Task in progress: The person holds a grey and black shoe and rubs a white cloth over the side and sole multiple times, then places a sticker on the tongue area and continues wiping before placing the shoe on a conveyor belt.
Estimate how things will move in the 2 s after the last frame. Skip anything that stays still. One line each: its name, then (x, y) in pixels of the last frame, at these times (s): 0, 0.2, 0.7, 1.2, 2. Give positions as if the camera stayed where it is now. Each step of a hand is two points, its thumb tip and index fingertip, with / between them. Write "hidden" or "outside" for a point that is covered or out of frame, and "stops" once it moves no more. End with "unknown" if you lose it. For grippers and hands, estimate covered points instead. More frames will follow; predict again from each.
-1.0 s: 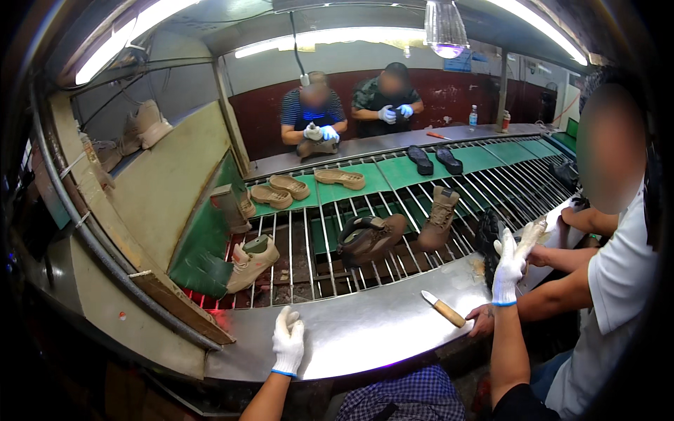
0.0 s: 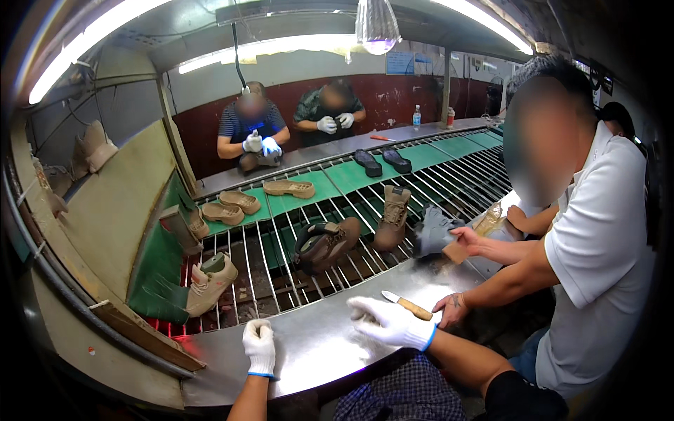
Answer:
black rubber shoe sole: (368, 162) (368, 162) (368, 162) (368, 162) (347, 170)
left hand: (264, 327)/(267, 327) (274, 308)/(271, 309) (284, 316)/(279, 307) (286, 327)/(278, 318) (274, 295)/(263, 281)
right hand: (356, 328)/(349, 302) (343, 284)/(338, 264) (365, 185)/(367, 173) (395, 188)/(403, 173) (348, 169)/(358, 169)

